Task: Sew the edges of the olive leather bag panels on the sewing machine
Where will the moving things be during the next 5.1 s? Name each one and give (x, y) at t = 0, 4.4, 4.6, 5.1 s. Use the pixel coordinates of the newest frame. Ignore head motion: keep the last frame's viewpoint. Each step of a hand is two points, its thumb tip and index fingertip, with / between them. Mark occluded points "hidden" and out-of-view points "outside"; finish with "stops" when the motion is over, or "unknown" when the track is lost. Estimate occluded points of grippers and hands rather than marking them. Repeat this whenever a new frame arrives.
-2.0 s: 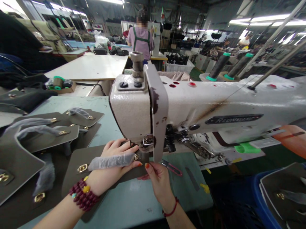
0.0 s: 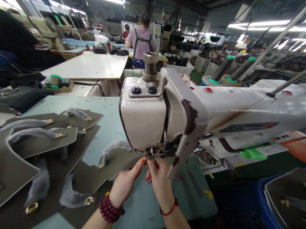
olive leather bag panel with plastic-wrapped handle: (117, 165) (142, 199) (145, 193) (144, 208)
right hand: (149, 155)/(146, 170) (147, 161)/(147, 173) (150, 165)/(154, 179) (149, 186)/(147, 197)

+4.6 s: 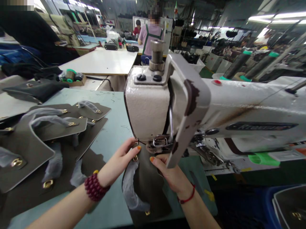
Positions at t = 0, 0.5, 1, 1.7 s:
olive leather bag panel with plastic-wrapped handle: (145, 184) (143, 198) (142, 198) (144, 183)
left hand: (139, 149)/(141, 141) (148, 171)/(148, 164) (148, 173)/(146, 163) (147, 157)/(146, 149)
right hand: (152, 158)/(154, 172) (150, 178)/(147, 189) (153, 180)/(149, 192) (152, 163)/(149, 174)

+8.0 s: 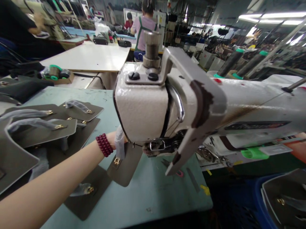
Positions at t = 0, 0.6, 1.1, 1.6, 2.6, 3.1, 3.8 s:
olive leather bag panel with plastic-wrapped handle: hidden hidden (134, 166) (135, 166) (138, 164) (142, 166) (142, 165)

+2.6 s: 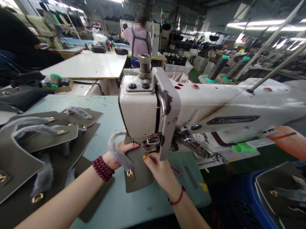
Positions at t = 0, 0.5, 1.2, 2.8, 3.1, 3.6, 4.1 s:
left hand: (140, 145)/(145, 140) (143, 150)/(141, 145) (146, 151)/(144, 145) unknown
right hand: (145, 157)/(148, 167) (155, 153)/(157, 163) (154, 152)/(155, 160) (146, 159)/(145, 168) (147, 165)/(147, 177) (148, 170)/(147, 181) (149, 164)/(145, 180)

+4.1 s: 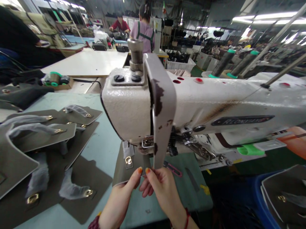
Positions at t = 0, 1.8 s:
olive leather bag panel with plastic-wrapped handle: (133, 162) (123, 158)
right hand: (147, 167)/(143, 183) (148, 157)/(146, 167)

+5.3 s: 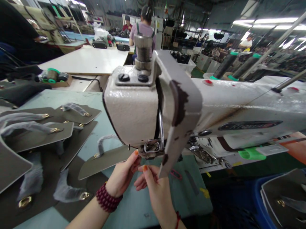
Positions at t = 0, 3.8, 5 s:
olive leather bag panel with plastic-wrapped handle: (109, 160) (138, 195) (143, 195)
left hand: (138, 154)/(141, 161) (145, 147)/(145, 144) (133, 142)/(137, 137)
right hand: (145, 164)/(137, 171) (145, 157)/(149, 169) (146, 164)/(154, 177)

